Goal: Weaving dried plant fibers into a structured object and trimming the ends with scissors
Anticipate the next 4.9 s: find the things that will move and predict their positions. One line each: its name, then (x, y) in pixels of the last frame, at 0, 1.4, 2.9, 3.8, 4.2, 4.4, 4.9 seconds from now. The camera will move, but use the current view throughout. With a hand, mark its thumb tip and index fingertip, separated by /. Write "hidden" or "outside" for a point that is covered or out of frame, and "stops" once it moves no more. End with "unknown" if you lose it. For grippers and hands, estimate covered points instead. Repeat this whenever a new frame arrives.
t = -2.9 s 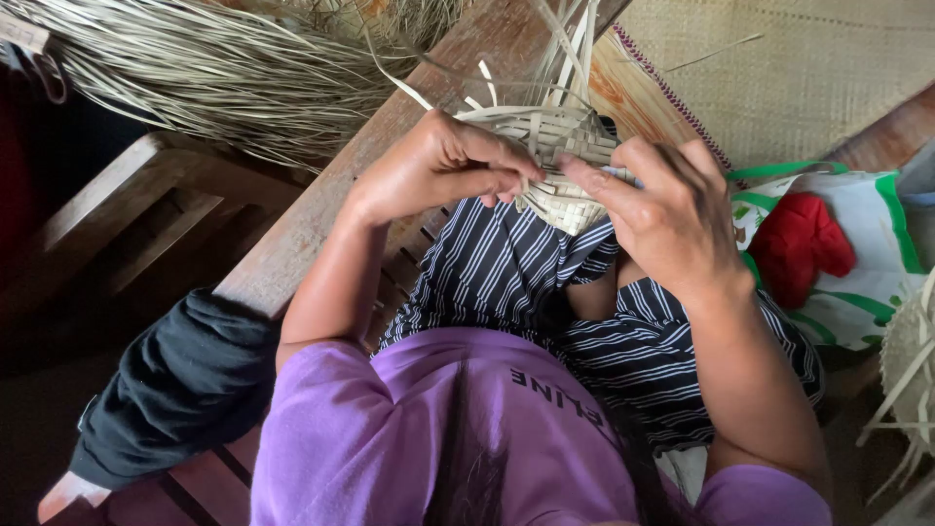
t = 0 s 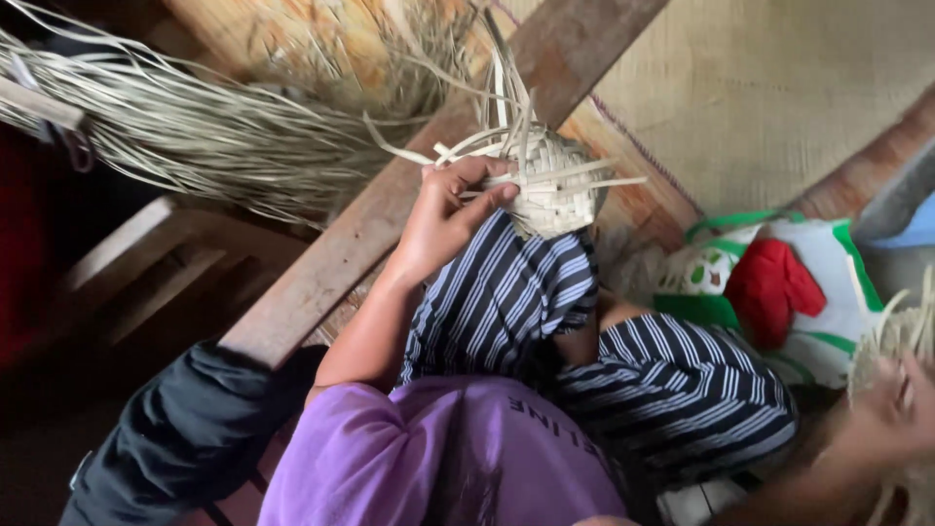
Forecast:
small woven fiber basket: (546, 178) (545, 120) (475, 124) (485, 99) (541, 210) (556, 226) (555, 229)
black and red scissors: hidden hidden (192, 151) (327, 147) (782, 197) (768, 226) (719, 248)
small white weaving tool: (906, 392) hidden hidden hidden (933, 437) (933, 437) hidden
left hand: (518, 191)/(520, 179) (512, 130)/(510, 137) (469, 142)/(467, 136) (470, 161)/(492, 156) (572, 196)/(551, 200) (595, 214)/(568, 212) (593, 199)/(593, 204)
right hand: (870, 336)/(884, 323) (569, 258)/(566, 272) (432, 193)/(421, 176) (422, 160)/(357, 121) (830, 279)/(800, 155) (829, 278)/(780, 198) (717, 320)/(722, 228)

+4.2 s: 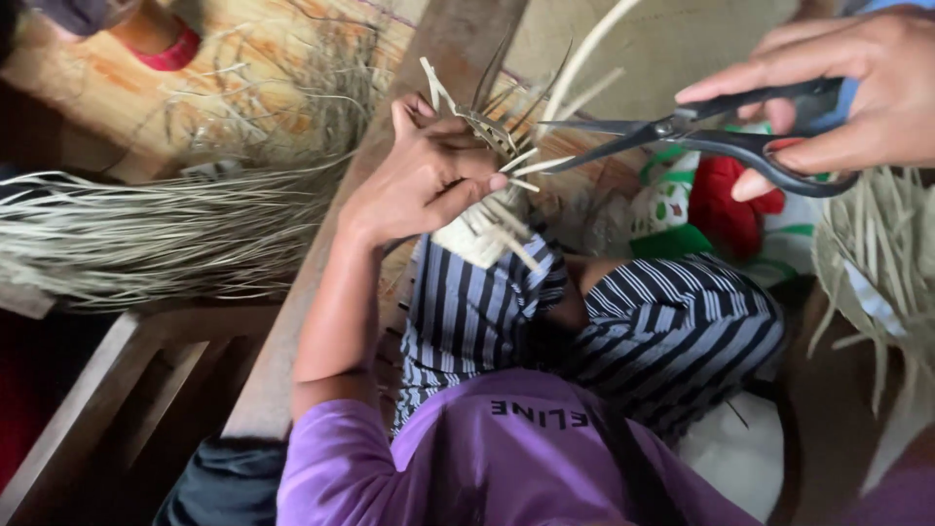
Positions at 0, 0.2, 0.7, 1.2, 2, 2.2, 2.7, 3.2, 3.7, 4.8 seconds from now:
small woven fiber basket: (482, 207) (501, 217) (502, 219) (487, 232) stops
black and red scissors: (679, 131) (682, 158) (648, 190) (613, 200) (606, 201) (606, 202) (658, 188) (654, 201) (642, 202) (642, 201)
left hand: (504, 187)/(489, 195) (531, 195)/(508, 200) (527, 182)/(529, 186) (532, 194)/(531, 192) (533, 206)/(532, 207) (532, 206)/(531, 209) (531, 196)/(525, 194) (535, 195)/(520, 195) stops
right hand: (748, 188)/(685, 89) (752, 185)/(687, 129) (672, 253)/(647, 171) (643, 254)/(619, 181) (640, 240)/(609, 185) (642, 241)/(609, 186) (688, 256)/(657, 173) (689, 257)/(658, 183) (684, 234)/(649, 185) (680, 250)/(648, 184)

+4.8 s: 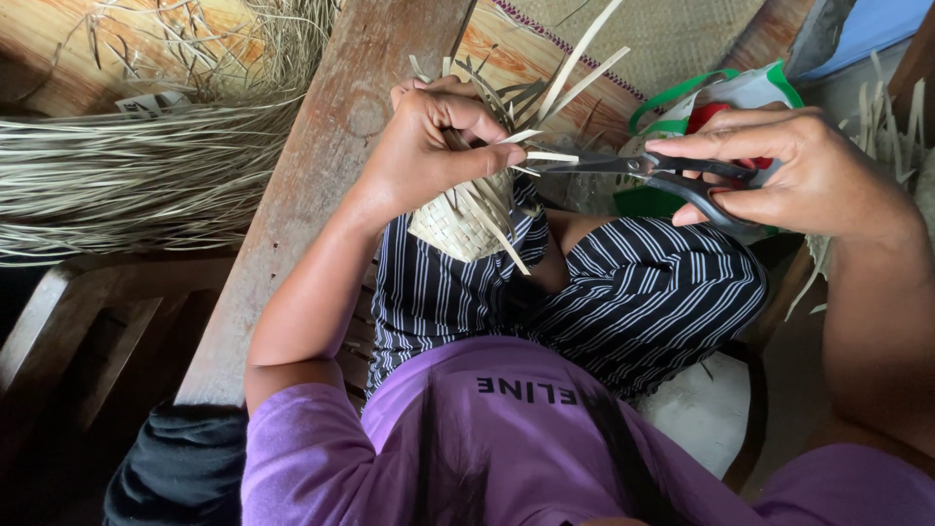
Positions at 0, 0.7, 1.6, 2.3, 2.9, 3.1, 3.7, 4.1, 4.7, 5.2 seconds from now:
small woven fiber basket: (465, 203) (464, 205) (463, 211) (464, 210) (457, 226) (455, 231) (454, 234) (463, 231) stops
black and red scissors: (646, 164) (644, 163) (646, 162) (657, 159) (624, 159) (621, 168) (622, 176) (630, 127) (525, 122) (502, 144)
left hand: (524, 156)/(505, 159) (521, 153)/(505, 156) (523, 162)/(503, 168) (516, 150)/(498, 160) (518, 184)/(509, 186) (518, 193)/(494, 196) (523, 199)/(490, 206) (519, 180)/(514, 184) (461, 186)/(472, 187) (447, 203)/(463, 202)
right hand: (681, 220)/(653, 142) (680, 221)/(653, 141) (687, 198)/(658, 142) (686, 231)/(666, 140) (670, 213)/(629, 144) (666, 219)/(623, 150) (679, 197)/(628, 154) (645, 202)/(628, 131) (500, 184)/(522, 120) (476, 195)/(495, 143)

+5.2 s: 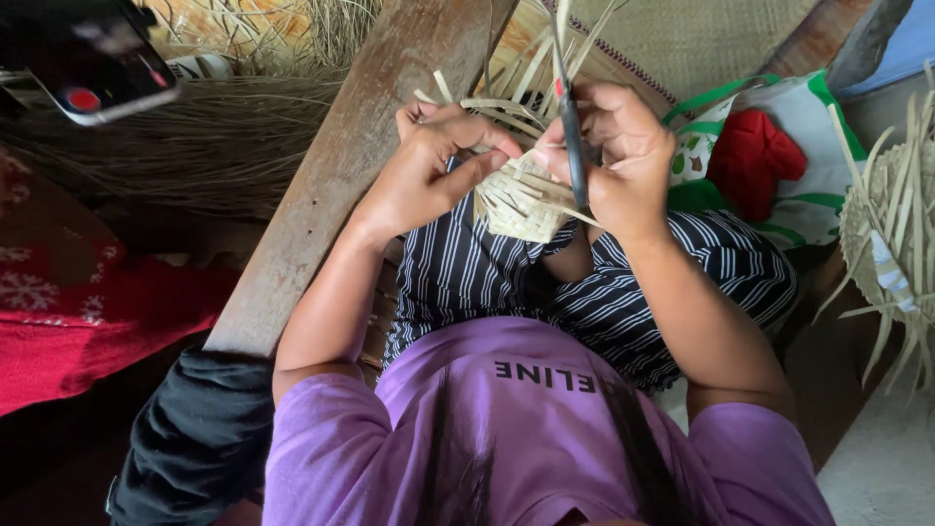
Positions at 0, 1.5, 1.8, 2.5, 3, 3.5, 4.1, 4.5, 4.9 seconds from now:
small woven fiber basket: (523, 187) (511, 204) (507, 204) (505, 205) (499, 205) stops
black and red scissors: (565, 102) (534, 161) (537, 126) (515, 124) (521, 124) (520, 130) (515, 139) (531, 128) (533, 131)
left hand: (503, 159)/(519, 159) (512, 218)/(487, 189) (504, 214)/(482, 178) (503, 227)/(462, 207) (497, 218)/(461, 188) (490, 209)/(470, 183) (464, 185)/(453, 216) (475, 202)/(473, 185) (466, 202)/(390, 144)
right hand: (533, 153)/(559, 101) (517, 203)/(546, 151) (505, 180)/(537, 133) (485, 170)/(514, 120) (492, 172)/(527, 125) (495, 180)/(525, 128) (492, 186)/(519, 133) (497, 186)/(529, 138) (500, 188)/(532, 140)

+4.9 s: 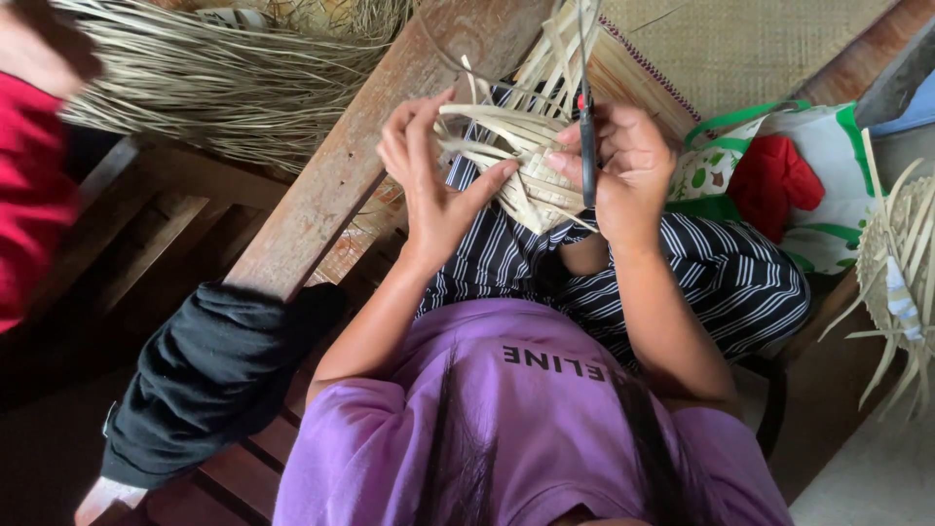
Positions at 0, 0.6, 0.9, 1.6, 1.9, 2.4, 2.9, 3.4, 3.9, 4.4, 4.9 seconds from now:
small woven fiber basket: (539, 172) (540, 174) (546, 171) (553, 129) (236, 63) (295, 58) (370, 88) (509, 162) (717, 193) (583, 93) outside
black and red scissors: (584, 108) (579, 113) (586, 113) (674, 82) (546, 35) (274, 204) (247, 226) (365, 59) stops
small white weaving tool: (900, 297) (900, 297) (900, 297) (900, 297) (900, 297) (900, 297) (900, 297) (900, 297) (900, 297) (880, 253) outside
left hand: (512, 168)/(448, 100) (521, 164)/(503, 154) (534, 172)/(507, 167) (521, 122)/(513, 106) (212, 83)/(197, 95) (287, 84)/(254, 66) (328, 118)/(302, 132) (441, 152)/(437, 190) (707, 193)/(646, 171) (561, 65)/(553, 69) outside
right hand: (546, 159)/(584, 115) (542, 155)/(584, 106) (550, 156)/(594, 110) (606, 130)/(660, 81) (547, 104)/(560, 42) (376, 157)/(330, 123) (401, 73)/(339, 98) (421, 190)/(416, 156) (849, 326)/(862, 314) (858, 266)/(863, 254) outside

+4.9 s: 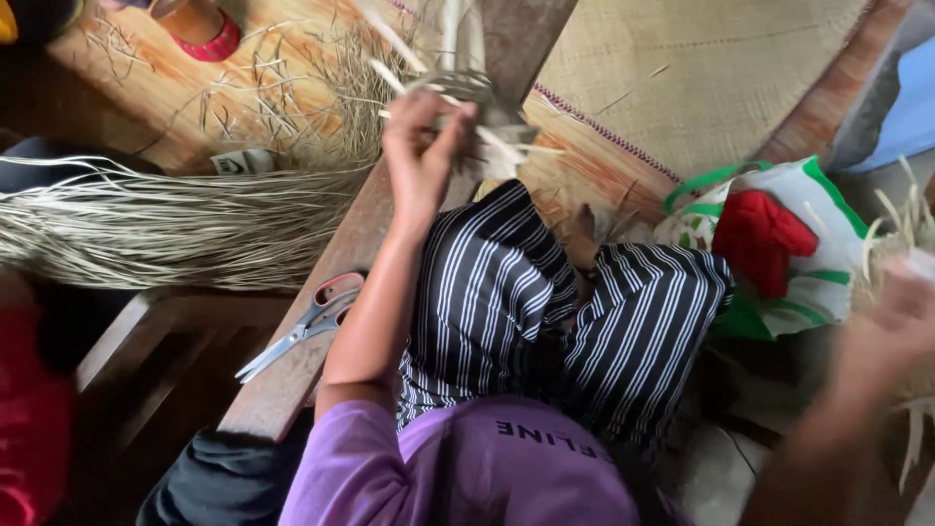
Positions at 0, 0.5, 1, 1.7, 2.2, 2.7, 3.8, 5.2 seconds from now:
small woven fiber basket: (479, 124) (487, 153) (476, 157) (470, 155) (477, 157) (478, 156) (490, 155) (475, 151)
small white weaving tool: (919, 264) (532, 131) (524, 136) (516, 130) (512, 141) (505, 145) hidden (585, 186)
left hand: (470, 111)/(460, 124) (461, 135)/(465, 143) (441, 167)/(438, 157) (448, 156)/(445, 161) (457, 161)/(456, 178) (465, 174)/(473, 173) (472, 172)/(471, 178) (466, 162)/(465, 162)
right hand: (873, 255)/(874, 239) (506, 145)/(519, 134) (496, 163)/(507, 140) (487, 162)/(509, 138) (487, 164)/(510, 158) (494, 167)/(498, 171) (524, 166)/(502, 155) (500, 175)/(484, 150)

